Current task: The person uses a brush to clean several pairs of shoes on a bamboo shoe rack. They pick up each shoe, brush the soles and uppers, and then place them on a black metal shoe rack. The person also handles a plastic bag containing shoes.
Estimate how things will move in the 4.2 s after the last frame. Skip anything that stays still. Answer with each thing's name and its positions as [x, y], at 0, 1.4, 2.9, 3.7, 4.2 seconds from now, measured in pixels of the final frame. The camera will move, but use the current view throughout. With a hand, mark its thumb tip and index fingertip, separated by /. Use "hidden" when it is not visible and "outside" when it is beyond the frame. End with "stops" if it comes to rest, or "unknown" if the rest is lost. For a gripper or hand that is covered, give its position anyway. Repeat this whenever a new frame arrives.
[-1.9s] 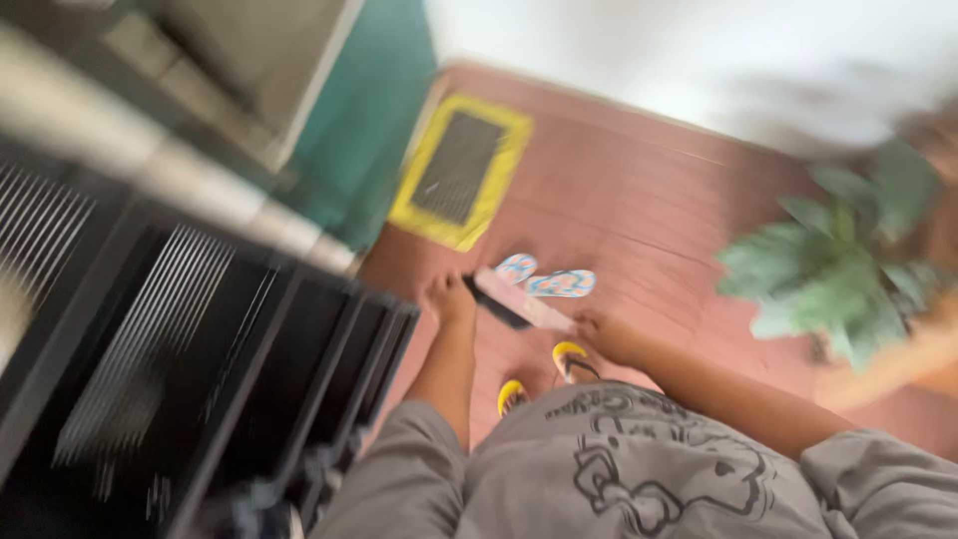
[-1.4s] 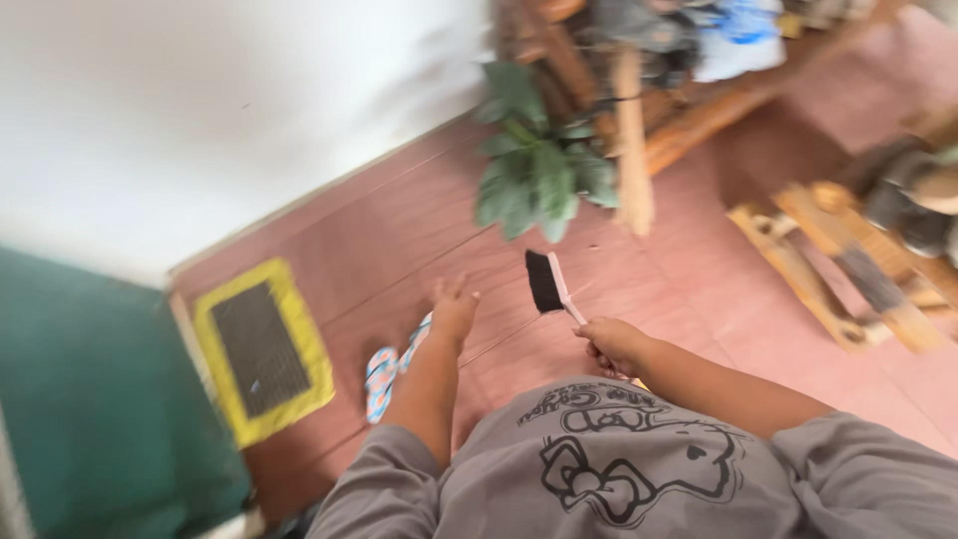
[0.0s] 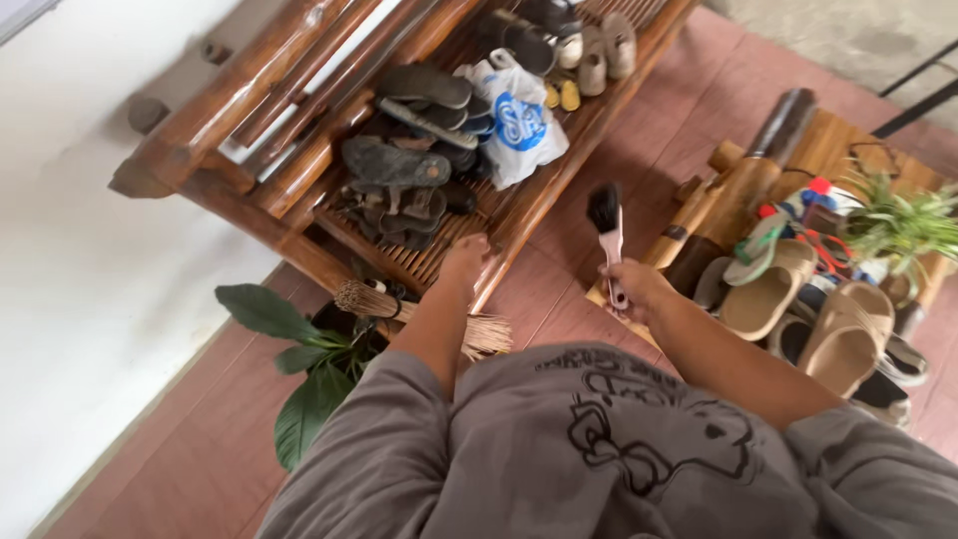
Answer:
pink brush with black bristles: [609, 240] [519, 10] outside outside outside
white plastic bag with blue logo: [516, 120] [516, 120] [485, 68] [492, 53] [509, 9]
left hand: [484, 242]/[490, 245] [470, 75]/[468, 81] [486, 75]/[484, 82] [483, 44]/[480, 48] outside/[502, 2]
right hand: [606, 277]/[603, 279] [545, 29]/[550, 32] outside [554, 11]/[556, 19] [563, 12]/[565, 20]

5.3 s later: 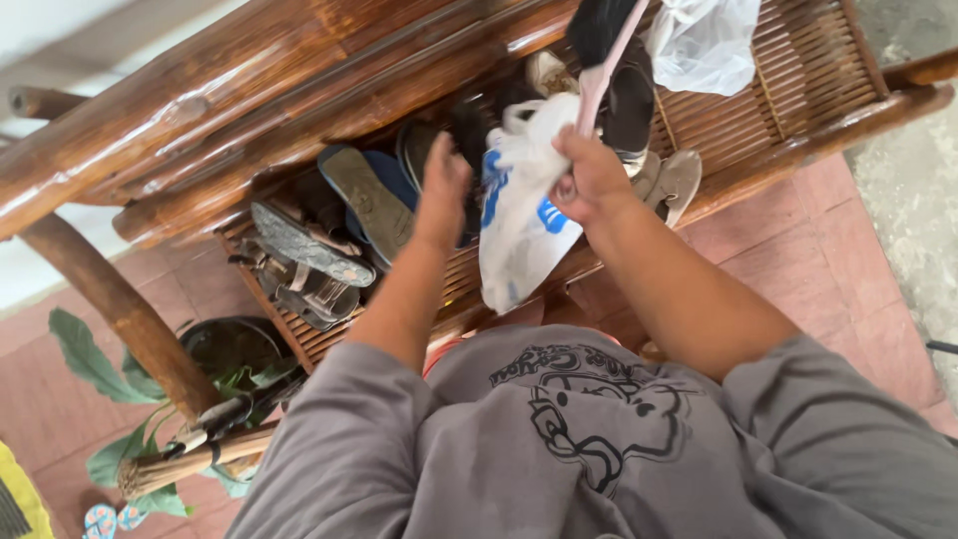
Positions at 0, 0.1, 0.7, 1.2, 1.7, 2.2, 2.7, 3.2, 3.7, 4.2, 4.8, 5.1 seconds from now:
pink brush with black bristles: [602, 67] [595, 51] [650, 35] [530, 69] [630, 11] [718, 108] [778, 73] [727, 63] outside [692, 25] [764, 4] [671, 70]
white plastic bag with blue logo: [527, 202] [520, 193] [468, 130] [469, 116] [516, 78] [666, 49] [706, 28] [630, 71] [587, 79] [595, 11] [684, 36] [746, 38]
left hand: [466, 160]/[449, 133] [511, 222]/[468, 164] [388, 91]/[382, 83] [458, 25]/[423, 7] [425, 101]/[428, 79] [430, 164]/[426, 152] [511, 115]/[503, 99] [559, 106]/[549, 77] [504, 123]/[489, 131] [630, 57]/[617, 44] [485, 129]/[495, 120] [468, 204]/[473, 201]
right hand: [556, 132]/[558, 131] [547, 105]/[549, 106] [595, 73]/[601, 79] [497, 154]/[521, 93] [563, 98]/[587, 27] [748, 58]/[717, 50] [792, 1]/outside [700, 19]/[687, 5] [687, 17]/[682, 5] [651, 81]/[640, 40] [714, 65]/[717, 37] [660, 139]/[651, 123]

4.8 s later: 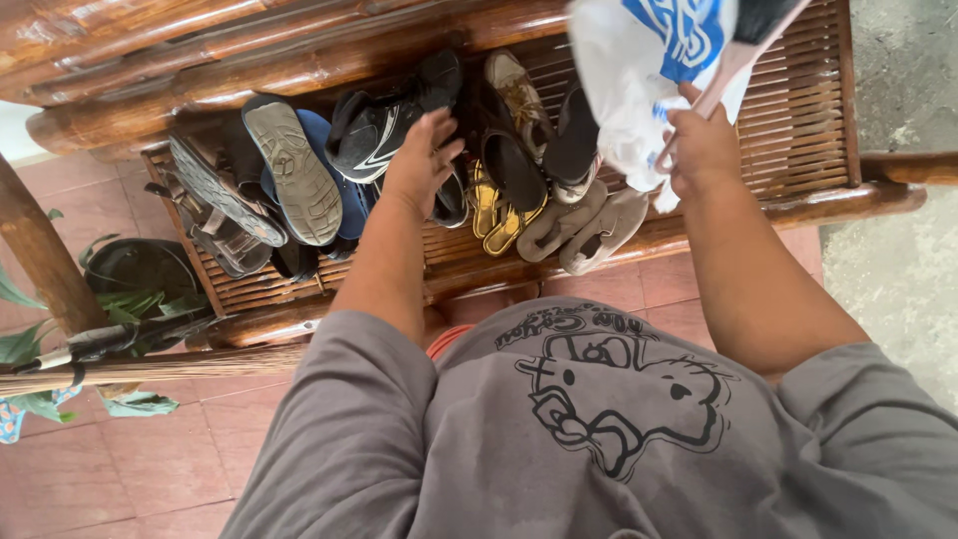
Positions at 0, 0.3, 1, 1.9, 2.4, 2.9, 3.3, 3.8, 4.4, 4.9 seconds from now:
pink brush with black bristles: [733, 63] [638, 107] [513, 204] [531, 176] [438, 112] [425, 83] [442, 36] outside outside [482, 74]
white plastic bag with blue logo: [656, 75] [719, 94] stops
black cleated shoe with white stripes: [397, 123] [397, 123] [402, 129] [350, 136] [262, 184] [240, 203] [274, 183] [281, 177] [295, 172] [319, 178]
left hand: [425, 120]/[444, 113] [410, 193]/[419, 191] [397, 184]/[373, 165] [352, 185]/[339, 172] [227, 207]/[246, 173] [202, 217]/[226, 171] [232, 183]/[244, 141] [248, 188]/[268, 147] [257, 196]/[279, 156] [292, 196]/[273, 152]
right hand: [672, 113]/[684, 84] [609, 175]/[606, 156] [526, 239]/[521, 240] [514, 221]/[517, 231] [423, 176]/[425, 174] [382, 141]/[384, 135] [361, 121]/[379, 100] [345, 140]/[388, 104] [345, 156]/[389, 105] [460, 148]/[469, 152]

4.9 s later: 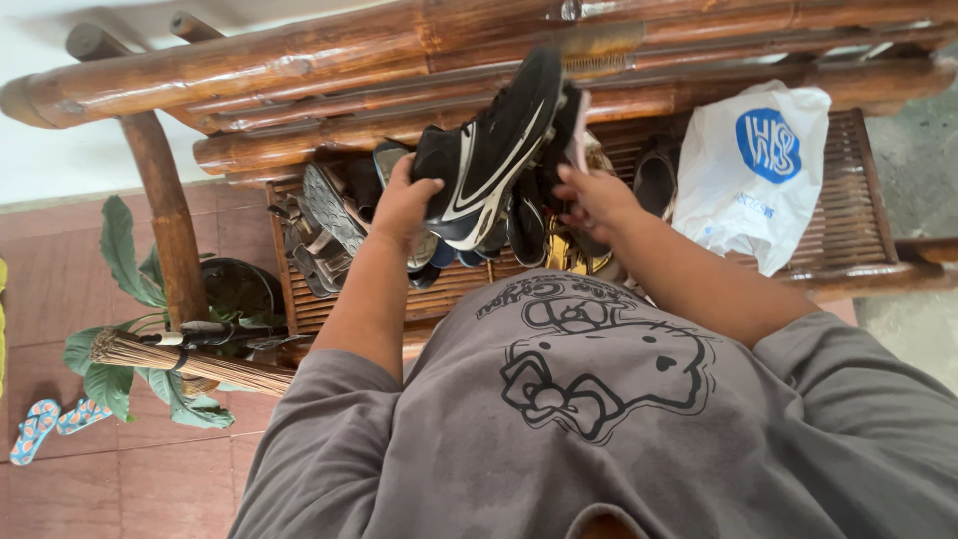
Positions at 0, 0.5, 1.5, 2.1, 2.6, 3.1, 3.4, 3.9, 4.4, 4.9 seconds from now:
pink brush with black bristles: [576, 132] [642, 230] [624, 195] stops
white plastic bag with blue logo: [751, 172] [751, 172] [751, 172] [767, 148] [652, 126] [519, 236] [480, 301] [483, 314] [467, 309] [458, 295]
black cleated shoe with white stripes: [486, 157] [528, 194] [618, 163] [613, 165] [609, 170] [604, 178] [604, 178] [604, 178] [591, 183] [555, 209]
left hand: [438, 184]/[427, 154] [508, 207]/[492, 186] [622, 223]/[609, 196] [618, 227]/[600, 196] [592, 149]/[571, 128] [509, 257]/[490, 243] [453, 301]/[468, 292] [404, 308]/[405, 292] [444, 297]/[403, 288] [426, 286]/[424, 292]
right hand: [564, 173]/[566, 180] [639, 279]/[638, 275] [669, 235]/[672, 220] [742, 170]/[742, 153] [703, 137]/[667, 114] [554, 235]/[529, 185] [492, 306]/[455, 263] [526, 272]/[525, 264] [584, 244]/[609, 225] [622, 231]/[609, 216]

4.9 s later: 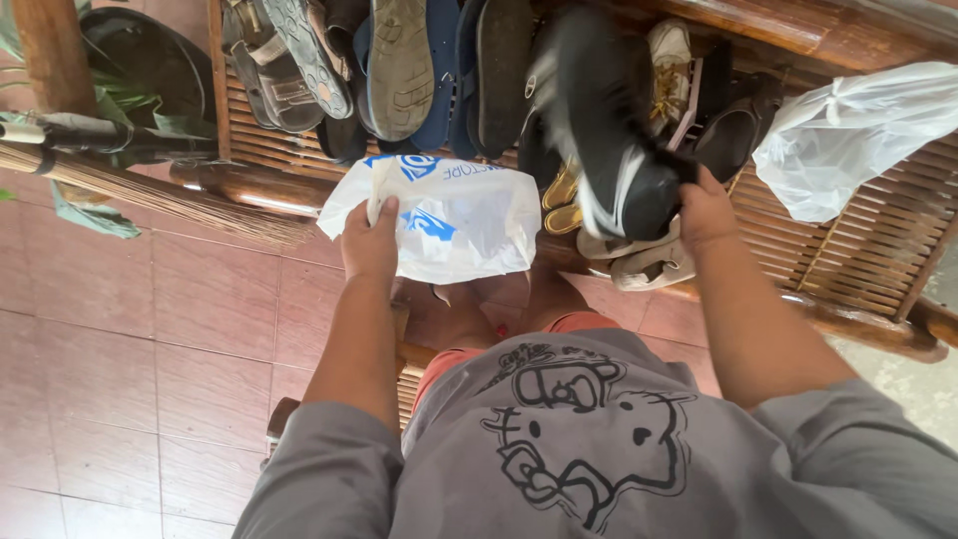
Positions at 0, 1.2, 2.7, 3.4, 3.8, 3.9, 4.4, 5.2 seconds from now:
white plastic bag with blue logo: [437, 219] [432, 263] [386, 216] [411, 214] [405, 229] [408, 226] [427, 196] [424, 189]
black cleated shoe with white stripes: [606, 135] [485, 253] hidden hidden hidden hidden hidden hidden
black cleated shoe with white stripes: [539, 127] [539, 127] [479, 257] [457, 213] [466, 254] [471, 257] [485, 211] [470, 193]
dark brown thong sandal: hidden [620, 120] [620, 120] [620, 120] [620, 120] [620, 120] [630, 93] [654, 122]
small red piece: hidden hidden hidden [578, 114] [578, 114] [578, 114] [578, 114] [512, 162]
left hand: [394, 199]/[391, 202] [382, 259]/[384, 234] [427, 267]/[424, 241] [378, 242]/[393, 222] [380, 268]/[399, 257] [386, 264]/[404, 252] [408, 220]/[427, 204] [417, 201]/[429, 175]
right hand: [680, 188]/[671, 160] [509, 226]/[494, 210] [496, 237]/[475, 218] [489, 173]/[488, 165] [556, 136]/[578, 135] [548, 138]/[572, 136] [592, 159]/[586, 138] [522, 210]/[510, 181]

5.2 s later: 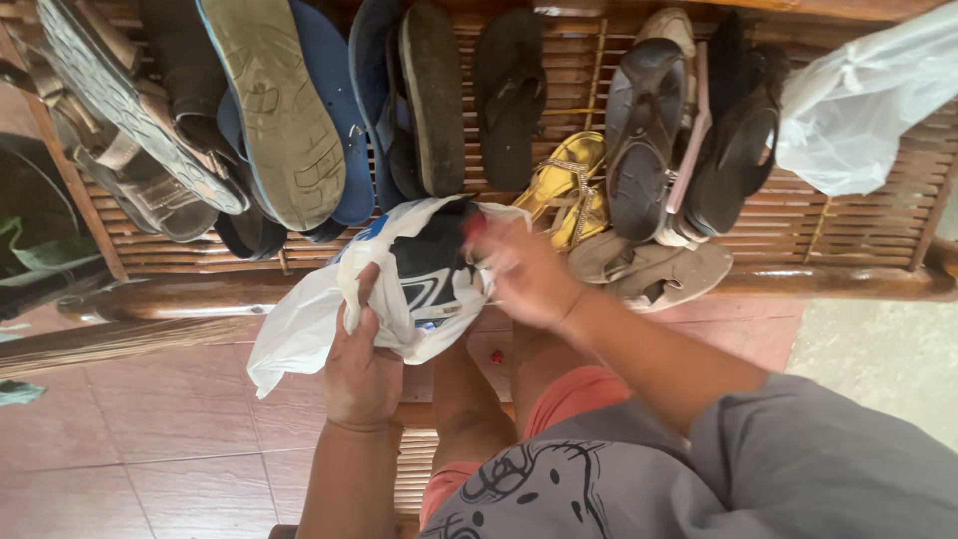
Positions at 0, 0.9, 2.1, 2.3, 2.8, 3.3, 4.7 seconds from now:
white plastic bag with blue logo: [374, 292] [307, 367] [266, 508] outside [313, 523] [277, 509] outside
black cleated shoe with white stripes: [431, 269] [315, 373] hidden hidden outside outside hidden
left hand: [368, 313]/[376, 270] [182, 457]/[182, 418] [207, 486]/[175, 451] outside outside [191, 475]/[193, 441] [132, 508]/[103, 488]
right hand: [496, 276]/[476, 246] [464, 273]/[457, 271] [136, 425]/[125, 420] [152, 499]/[144, 510] [177, 436]/[174, 424] [259, 508]/[230, 489] outside/[157, 529]

